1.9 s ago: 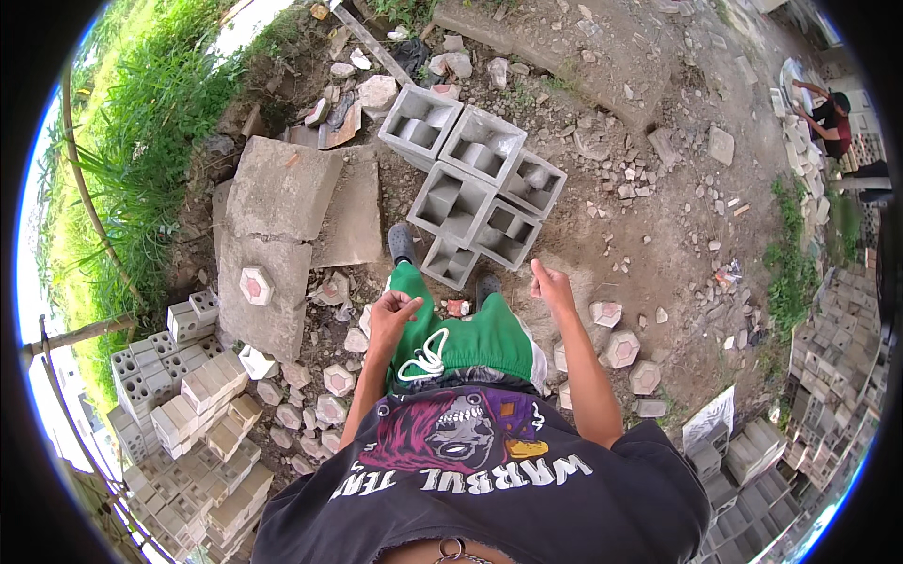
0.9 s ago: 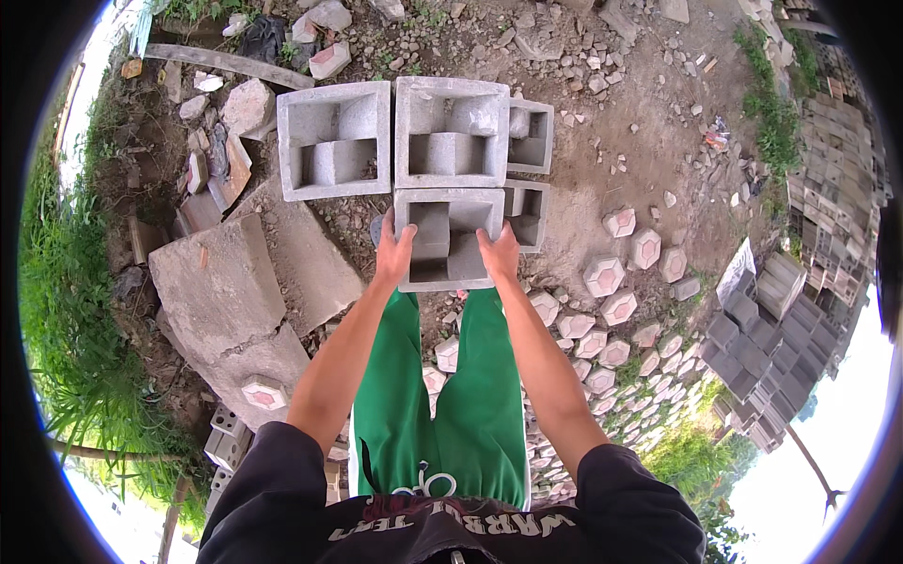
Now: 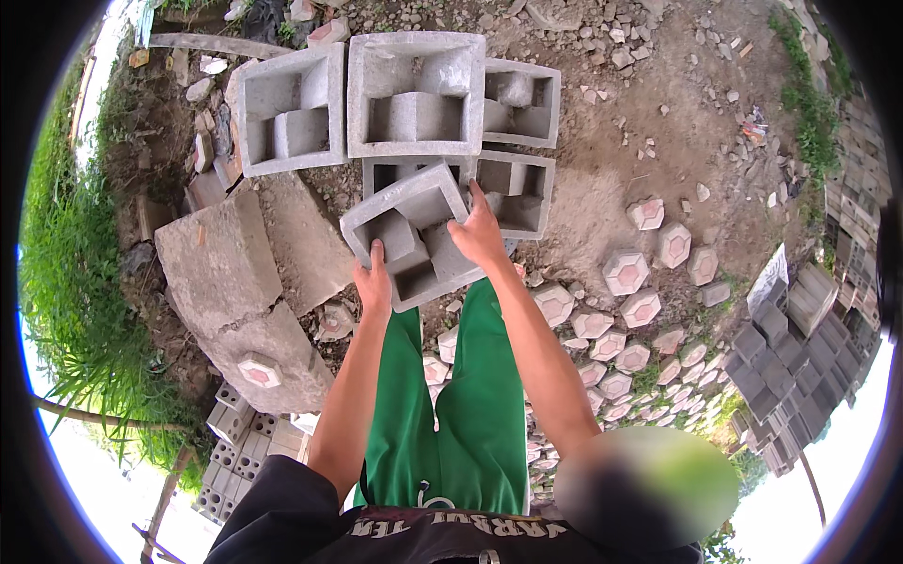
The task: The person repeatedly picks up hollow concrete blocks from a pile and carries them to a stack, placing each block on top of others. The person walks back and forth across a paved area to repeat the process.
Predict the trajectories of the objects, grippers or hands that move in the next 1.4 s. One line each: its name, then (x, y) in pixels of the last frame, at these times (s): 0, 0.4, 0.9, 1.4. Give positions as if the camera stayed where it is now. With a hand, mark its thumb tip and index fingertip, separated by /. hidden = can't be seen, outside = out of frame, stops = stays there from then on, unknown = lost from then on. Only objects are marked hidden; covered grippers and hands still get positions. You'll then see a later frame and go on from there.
gray square hollow concrete block: (415, 235) (417, 238) (419, 238) (415, 310)
left hand: (376, 241)/(375, 240) (342, 243)/(360, 234) (353, 207)/(366, 209) (319, 260)/(342, 275)
right hand: (453, 222)/(478, 182) (482, 215)/(491, 203) (496, 222)/(469, 228) (521, 280)/(487, 279)

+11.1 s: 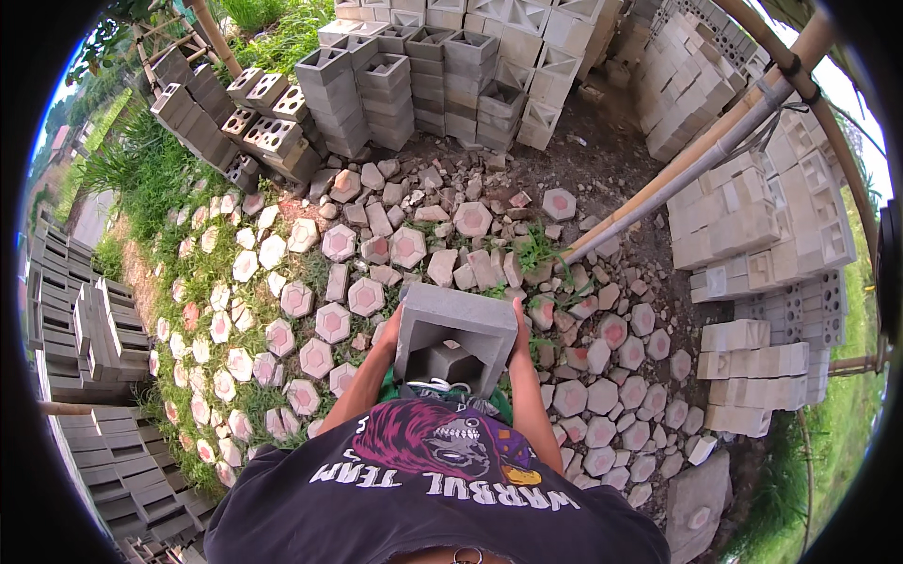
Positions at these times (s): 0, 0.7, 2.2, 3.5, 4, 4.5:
gray square hollow concrete block: (454, 343) (438, 211) (426, 102) (409, 60) (408, 59) (397, 73)
right hand: (520, 299)/(493, 306) (496, 171)/(468, 179) (423, 65)/(418, 81) (415, 46)/(413, 60) (418, 44)/(421, 58) (404, 61)/(410, 67)

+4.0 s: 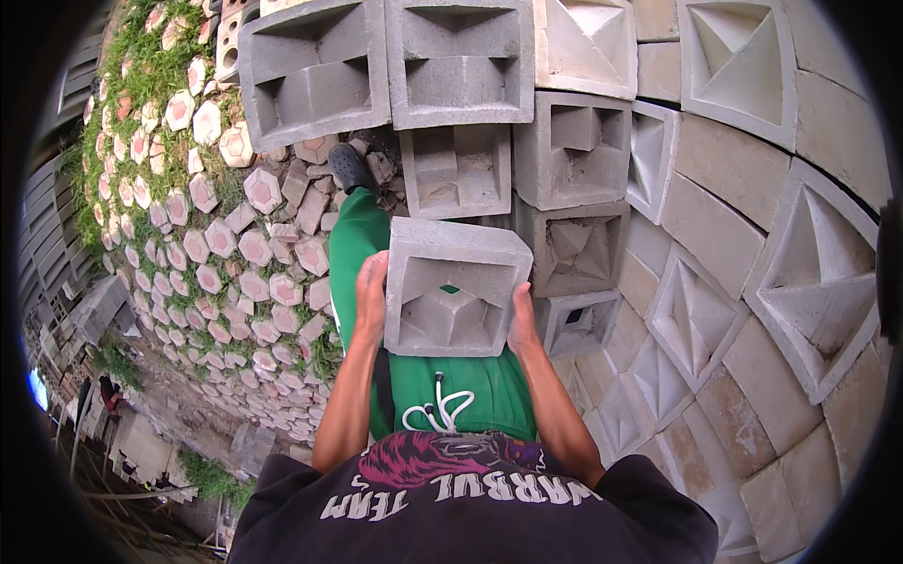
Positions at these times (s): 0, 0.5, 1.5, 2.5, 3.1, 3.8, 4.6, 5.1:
gray square hollow concrete block: (453, 288) (439, 213) (441, 216) (476, 168) (440, 183) (452, 184) (455, 177) (440, 181)
left hand: (380, 256)/(395, 254) (368, 209)/(383, 206) (363, 205)/(379, 204) (380, 153)/(404, 150) (399, 177)/(412, 165) (406, 211)/(444, 190) (414, 197)/(440, 176) (409, 208)/(434, 204)
right hand: (515, 282)/(500, 266) (471, 244)/(492, 222) (494, 268)/(468, 249) (530, 231)/(503, 203) (515, 225)/(490, 205) (515, 217)/(489, 203) (534, 192)/(508, 180) (466, 222)/(455, 222)

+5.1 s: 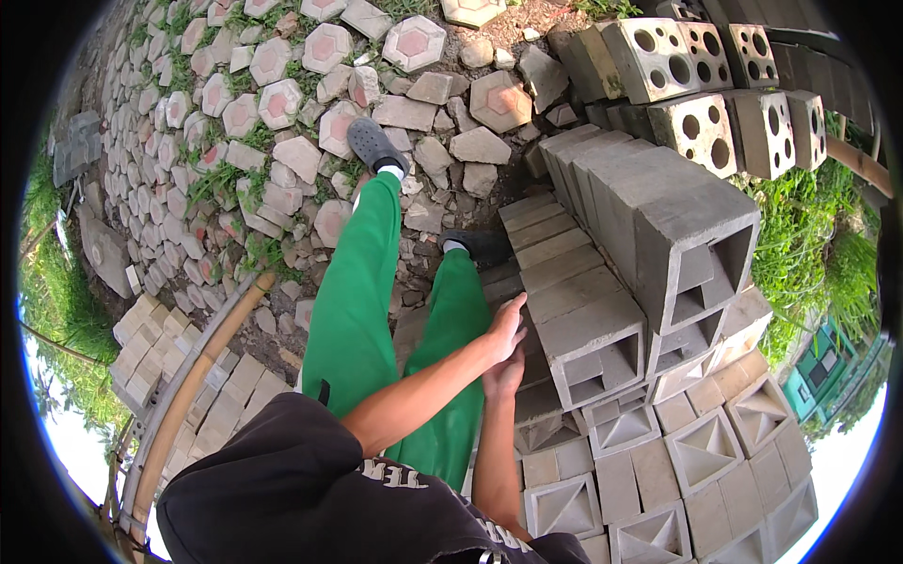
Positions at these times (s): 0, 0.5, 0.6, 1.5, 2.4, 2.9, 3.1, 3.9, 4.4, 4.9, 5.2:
left hand: (520, 294)/(519, 301) (357, 177)/(361, 189) (295, 138)/(295, 157) (158, 11)/(169, 14) unknown
right hand: (525, 345)/(512, 328) (371, 190)/(370, 196) (303, 134)/(308, 144) outside unknown

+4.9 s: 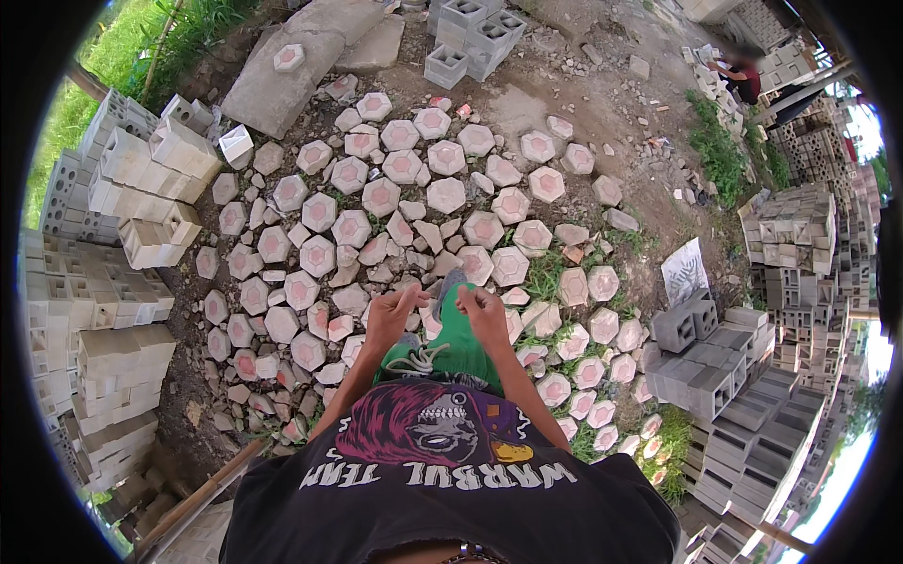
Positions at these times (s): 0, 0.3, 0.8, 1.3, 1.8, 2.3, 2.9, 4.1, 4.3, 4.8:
left hand: (412, 288)/(422, 302) (410, 207)/(415, 232) (405, 141)/(411, 151) (392, 58)/(396, 59) (405, 32)/(396, 35) outside/(419, 6) outside (439, 67)/(433, 67) (437, 67)/(433, 66) (440, 73)/(431, 74)
right hand: (463, 290)/(464, 306) (489, 198)/(482, 215) (481, 141)/(475, 140) (446, 58)/(440, 83) (439, 11)/(439, 28) outside outside/(478, 2) (464, 70)/(474, 80) (465, 75)/(472, 82) (466, 67)/(467, 77)

